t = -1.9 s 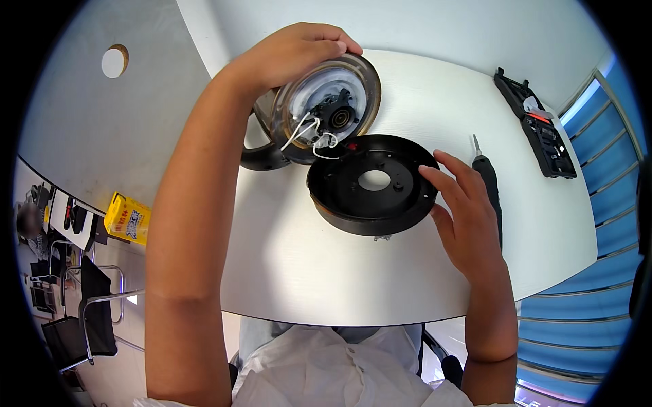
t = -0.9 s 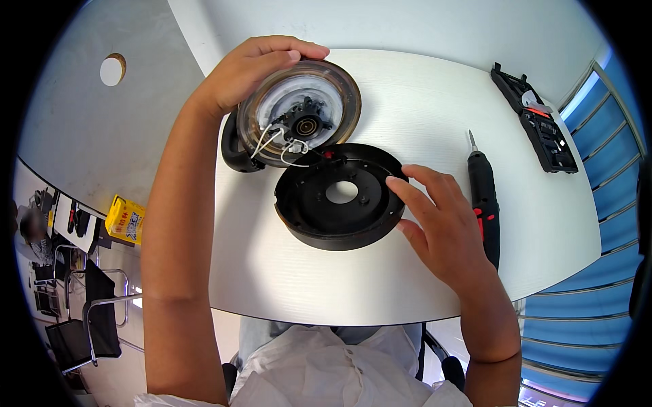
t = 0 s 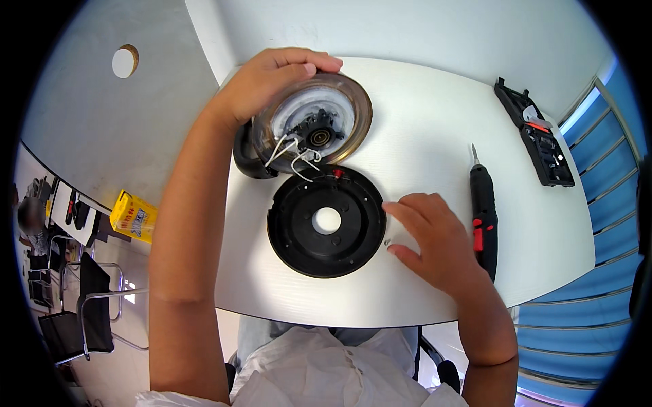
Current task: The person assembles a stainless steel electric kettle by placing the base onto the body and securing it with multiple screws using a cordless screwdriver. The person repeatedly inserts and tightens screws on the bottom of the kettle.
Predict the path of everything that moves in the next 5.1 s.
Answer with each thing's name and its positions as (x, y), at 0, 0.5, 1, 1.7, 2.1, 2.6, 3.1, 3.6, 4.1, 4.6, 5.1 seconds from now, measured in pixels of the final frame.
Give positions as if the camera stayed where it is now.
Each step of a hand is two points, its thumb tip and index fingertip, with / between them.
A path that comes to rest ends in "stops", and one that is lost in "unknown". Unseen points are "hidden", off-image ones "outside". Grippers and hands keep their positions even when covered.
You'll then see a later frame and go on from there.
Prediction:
stainless steel electric kettle: (309, 119) (303, 123) (302, 122) (282, 110) (292, 108) (288, 110) (292, 114) (283, 117) (286, 114) (297, 112) (299, 115)
round black plastic kettle base cover: (326, 221) (328, 220) (333, 201) (338, 143) (364, 131) (344, 130) (347, 128) (347, 122) (345, 123) (344, 118) (347, 117)
left hand: (313, 69)/(336, 71) (307, 83)/(330, 79) (310, 84)/(331, 78) (321, 47)/(343, 76) (359, 36)/(364, 75) (356, 66)/(359, 65) (335, 114)/(351, 66) (354, 88)/(346, 69) (358, 60)/(349, 68) (303, 53)/(306, 44) (310, 66)/(310, 63)
right hand: (398, 248)/(391, 210) (382, 249)/(381, 239) (392, 225)/(391, 187) (386, 121)/(381, 99) (407, 105)/(397, 95) (386, 101)/(385, 89) (363, 123)/(402, 100) (344, 105)/(404, 102) (339, 115)/(380, 88) (336, 119)/(380, 91) (367, 106)/(384, 94)

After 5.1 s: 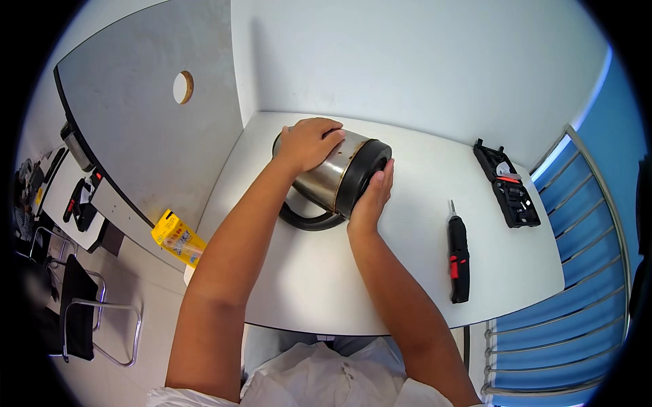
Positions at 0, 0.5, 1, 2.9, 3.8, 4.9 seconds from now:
round black plastic kettle base cover: (364, 178) (366, 177) (365, 176) (368, 174) (363, 178) (355, 191)
left hand: (341, 134)/(337, 128) (341, 132)/(336, 127) (342, 134)/(336, 127) (367, 145)/(350, 132) (378, 187)/(369, 148) (358, 183)/(360, 148)
right hand: (382, 173)/(391, 161) (379, 173)/(392, 161) (351, 170)/(389, 152) (376, 164)/(386, 145) (400, 151)/(374, 146) (481, 245)/(469, 230)

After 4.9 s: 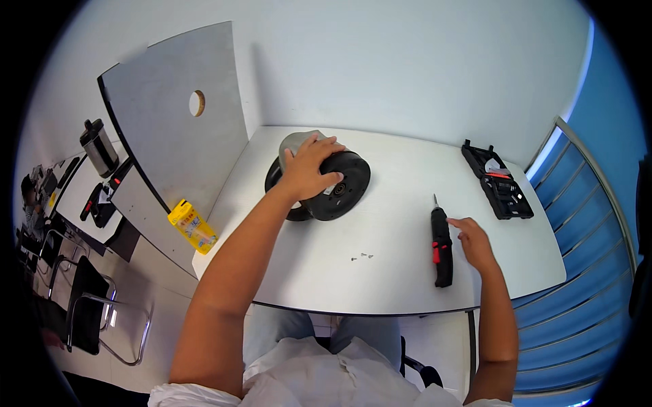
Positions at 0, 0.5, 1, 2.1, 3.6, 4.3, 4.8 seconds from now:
black and red cordless screwdriver: (442, 243) (435, 244) (420, 251) stops
small metal screw: (371, 256) (371, 256) (371, 256) (371, 256) hidden (345, 180) (344, 177)
right hand: (464, 234)/(450, 219) (445, 245)/(427, 232) (433, 254)/(416, 238) (428, 247)/(425, 230) (373, 239)/(374, 239) (346, 184)/(347, 180) (345, 181)/(347, 177)

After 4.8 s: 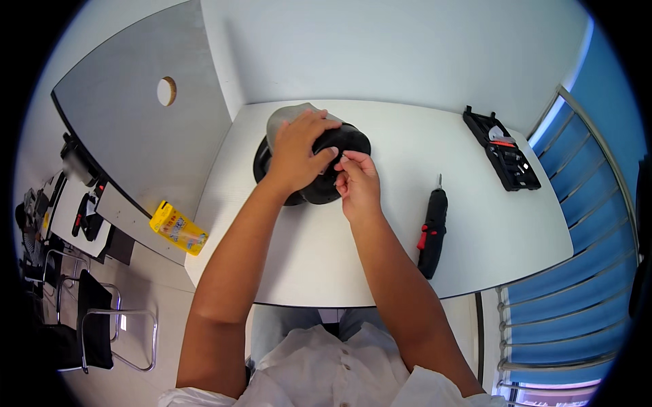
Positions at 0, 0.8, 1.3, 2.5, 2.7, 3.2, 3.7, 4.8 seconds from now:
small metal screw: (369, 239) (369, 239) (369, 239) (350, 168) (351, 167) (346, 168) (349, 167) hidden
small metal screw: (359, 245) (359, 245) (359, 245) (359, 245) (359, 245) (359, 245) (359, 245) (327, 179)
left hand: (331, 153)/(334, 125) (344, 156)/(344, 128) (332, 152)/(334, 125) (325, 141)/(329, 117) stops
right hand: (343, 157)/(345, 153) (358, 152)/(364, 155) (351, 171)/(352, 172) (349, 168)/(348, 164) (350, 168)/(348, 164) (344, 165)/(350, 165) (360, 238)/(363, 234) (328, 178)/(327, 177)

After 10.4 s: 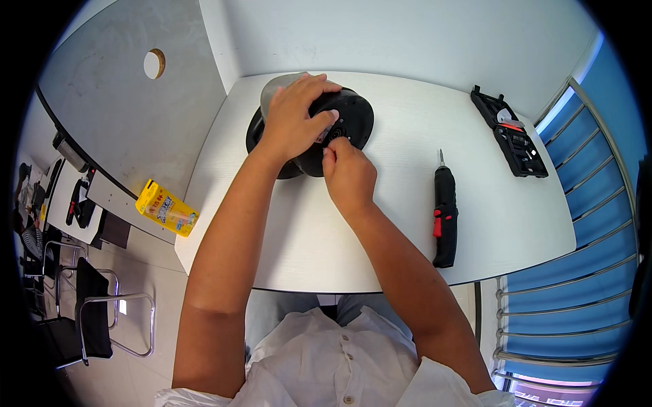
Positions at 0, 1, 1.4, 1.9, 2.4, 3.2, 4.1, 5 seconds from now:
black and red cordless screwdriver: (445, 213) (445, 213) (445, 213) (445, 213) (445, 213) (445, 213) (436, 222) (430, 171)
right hand: (325, 152)/(333, 152) (322, 156)/(331, 149) (324, 154)/(332, 151) (324, 154)/(332, 152) (325, 152)/(332, 153) (348, 153)/(356, 152) (441, 228)/(426, 216) (451, 177)/(463, 159)

